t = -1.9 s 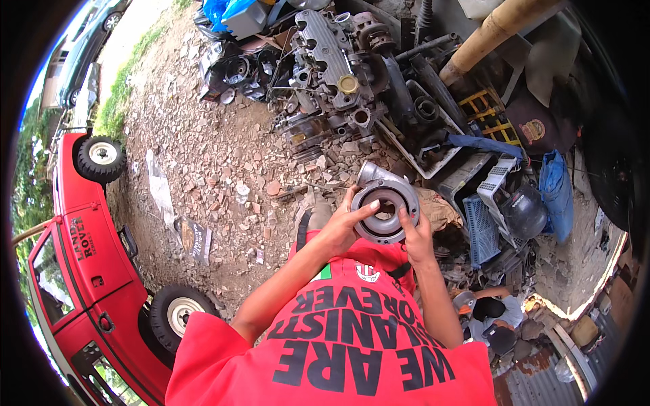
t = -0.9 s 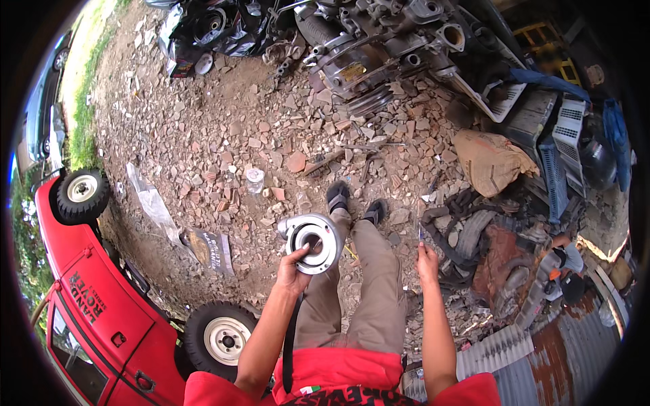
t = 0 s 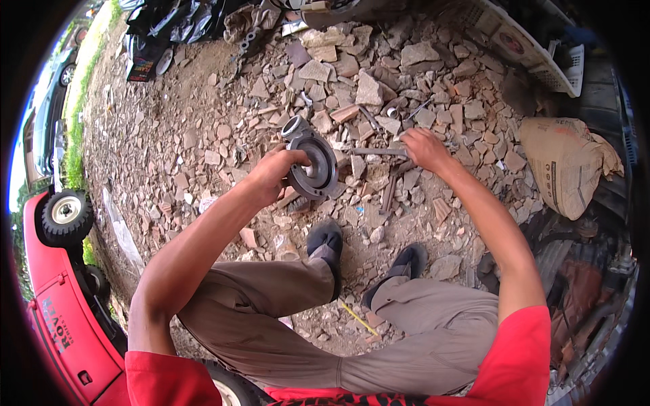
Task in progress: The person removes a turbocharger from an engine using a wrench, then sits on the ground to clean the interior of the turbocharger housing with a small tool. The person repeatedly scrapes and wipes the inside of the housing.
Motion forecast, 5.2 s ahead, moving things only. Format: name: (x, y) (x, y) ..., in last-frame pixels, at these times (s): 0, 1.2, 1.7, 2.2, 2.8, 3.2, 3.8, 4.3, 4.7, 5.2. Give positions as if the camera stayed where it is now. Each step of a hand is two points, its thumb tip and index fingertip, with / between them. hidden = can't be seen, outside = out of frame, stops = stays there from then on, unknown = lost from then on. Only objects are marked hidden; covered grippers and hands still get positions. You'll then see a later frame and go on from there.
silver turbocharger housing: (311, 162) (309, 116) (286, 115) (281, 116) (301, 119) (297, 125) (302, 126) (316, 148) (295, 121) (278, 120)
large combination wrench: (374, 151) (378, 156) (426, 151) (463, 109) (336, 145) (353, 123) (390, 76) (363, 133) (323, 169) (330, 172)
left hand: (305, 158)/(309, 157) (296, 132)/(297, 34) (305, 141)/(261, 43) (301, 136)/(278, 47) (321, 144)/(294, 77) (316, 141)/(280, 50) (313, 144)/(284, 110) (326, 167)/(305, 61) (312, 150)/(306, 59) (303, 152)/(316, 83)
right hand: (407, 150)/(406, 145) (398, 155)/(393, 146) (434, 120)/(426, 97) (487, 99)/(478, 77) (399, 117)/(387, 83) (401, 111)/(391, 78) (402, 88)/(404, 69) (347, 136)/(356, 116) (390, 168)/(359, 122) (385, 165)/(345, 128)

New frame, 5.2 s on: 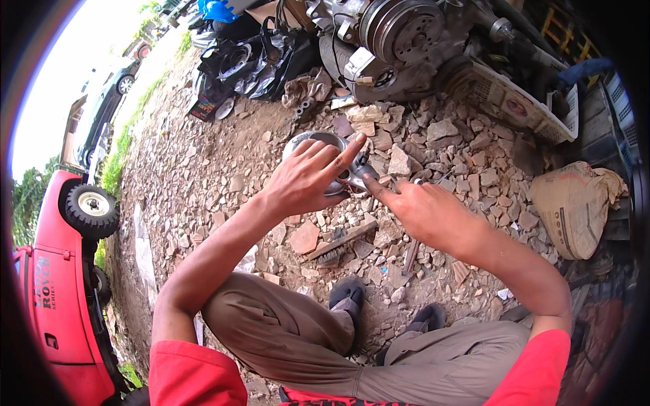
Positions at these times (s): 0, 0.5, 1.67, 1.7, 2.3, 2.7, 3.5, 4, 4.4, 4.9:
silver turbocharger housing: (330, 162) (342, 161) (381, 289) (379, 286) (362, 276) (365, 280) (367, 273) (362, 280) (360, 296) (360, 295)
large combination wrench: (370, 185) (417, 153) (426, 255) (432, 258) (446, 252) (440, 246) stops
folded brown sandpaper: (410, 257) (410, 257) (410, 257) (410, 257) (410, 257) (413, 249) (407, 262) (401, 265) (388, 290) (398, 276)
left hand: (344, 196)/(362, 135) (347, 183)/(327, 102) (378, 272)/(388, 272) (374, 269)/(384, 271) (338, 254)/(360, 260) (340, 252)/(367, 263) (363, 291)/(376, 247) (353, 294)/(371, 273) (344, 303)/(366, 290) (341, 304)/(368, 290)
right hand: (409, 206)/(379, 175) (392, 157)/(407, 178) (421, 271)/(432, 250) (426, 268)/(436, 250) (422, 261)/(416, 255) (411, 260)/(418, 252) (404, 268)/(398, 250) (406, 279)/(389, 263) (400, 300)/(388, 296) (408, 284)/(394, 275)

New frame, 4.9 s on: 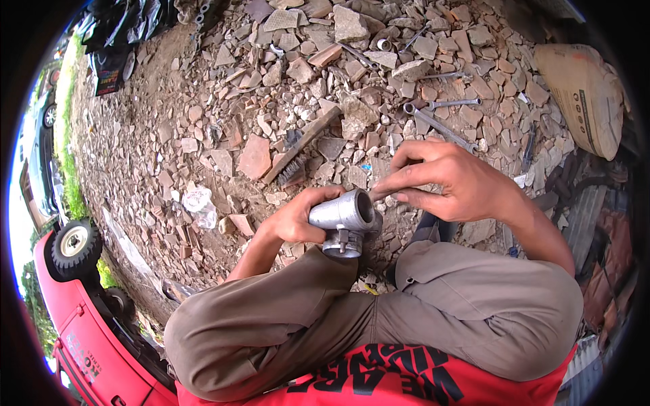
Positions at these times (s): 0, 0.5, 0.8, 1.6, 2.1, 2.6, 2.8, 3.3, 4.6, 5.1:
silver turbocharger housing: (343, 220) (340, 211) (343, 224) (344, 206) (347, 221) (342, 221) (344, 223) (344, 225) outside outside
folded brown sandpaper: (391, 191) (406, 179) (387, 198) (406, 172) (388, 183) (384, 181) (382, 177) (388, 178) hidden outside
left hand: (320, 240)/(352, 209) (324, 231)/(343, 198) (326, 240)/(349, 210) (330, 227)/(350, 171) (336, 189)/(357, 174) (345, 195)/(358, 177) (352, 203)/(360, 181) (356, 212)/(364, 187) unknown
right hand: (409, 200)/(384, 191) (402, 188)/(384, 180) (400, 209)/(370, 206) (405, 175)/(391, 168) (408, 193)/(366, 189) (400, 195)/(360, 185) (403, 192)/(365, 179) (404, 194)/(366, 180) unknown

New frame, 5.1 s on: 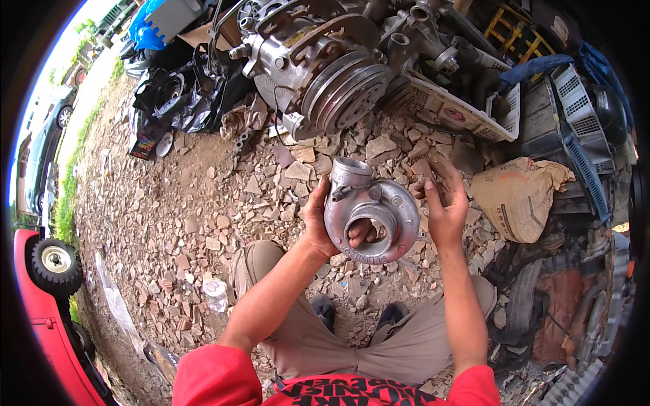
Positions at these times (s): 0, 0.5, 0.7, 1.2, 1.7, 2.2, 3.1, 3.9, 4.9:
silver turbocharger housing: (370, 217) (368, 204) (369, 205) (363, 214) (362, 209) (352, 197) (371, 211) (359, 201) (362, 207)
folded brown sandpaper: (438, 186) (433, 200) (417, 207) (396, 215) hidden hidden (387, 211) (421, 201) (378, 222)
left hand: (312, 173)/(372, 184) (342, 202)/(374, 179) (357, 198)/(380, 187) (356, 187)/(373, 202) (356, 189)/(370, 191) (337, 182)/(352, 180) (353, 191)/(366, 195) (350, 184)/(356, 187) (348, 185)/(372, 206)
right hand: (430, 181)/(437, 160) (432, 206)/(438, 185) (415, 216)/(416, 199) (400, 231)/(388, 215) (387, 235)/(379, 208) (384, 241)/(369, 206) (397, 235)/(390, 212) (421, 198)/(423, 196) (384, 220)/(387, 216)

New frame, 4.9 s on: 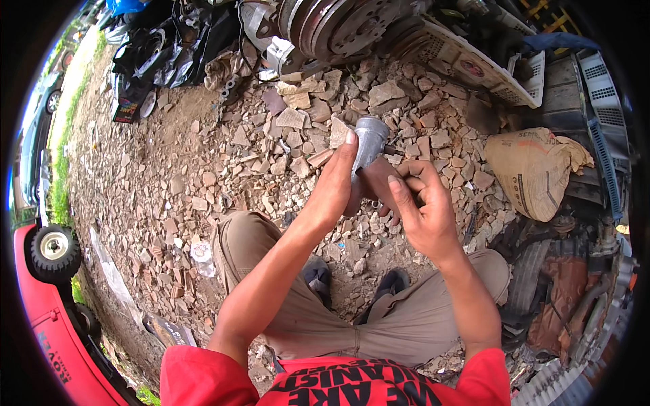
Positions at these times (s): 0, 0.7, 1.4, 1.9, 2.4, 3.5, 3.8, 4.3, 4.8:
silver turbocharger housing: (364, 162) (359, 150) (395, 161) (389, 155) (372, 157) (378, 179) (371, 187) (367, 192) (375, 177)
folded brown sandpaper: (384, 183) (451, 147) (434, 131) (439, 141) (425, 145) (433, 153) (377, 170) (366, 177) (351, 184)
left hand: (347, 135)/(376, 161) (370, 191)/(368, 132) (377, 192)/(413, 175) (348, 152)/(376, 147) (320, 140)/(357, 128) (339, 137)/(369, 146) (345, 140)/(379, 155) (340, 145)/(373, 159) (339, 145)/(372, 157)
right hand: (393, 182)/(396, 176) (466, 138)/(452, 132) (428, 142)/(431, 140) (429, 146)/(433, 146) (413, 157)/(425, 148) (419, 151)/(425, 128) (369, 196)/(352, 171) (364, 195)/(348, 171) (353, 198)/(341, 174)

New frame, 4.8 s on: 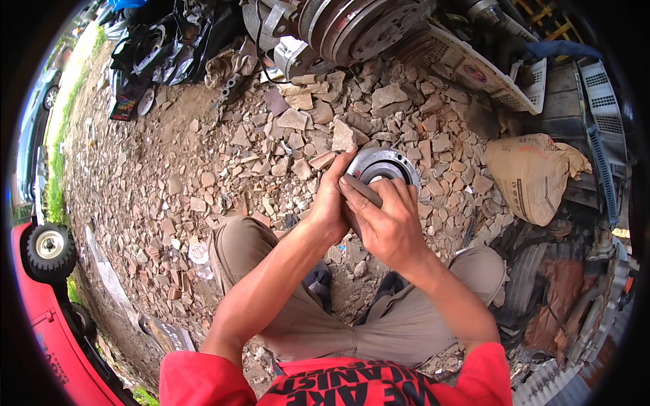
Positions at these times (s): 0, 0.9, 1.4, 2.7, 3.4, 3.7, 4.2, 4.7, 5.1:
silver turbocharger housing: (382, 181) (385, 218) (388, 217) (336, 234) (347, 246) stops
small combination wrench: hidden hidden hidden (420, 200) (339, 236) (346, 238) (340, 237) stops
folded brown sandpaper: (363, 190) (412, 168) (416, 166) (403, 232) stops
left hand: (347, 148)/(379, 161) (380, 164)/(400, 184) (385, 167)/(403, 186) (317, 202)/(337, 212) (326, 210)/(346, 223) stops
right hand: (361, 202)/(350, 178) (388, 196)/(402, 141) (399, 188)/(408, 139) (422, 201)/(424, 195) (363, 257)/(353, 236) stops

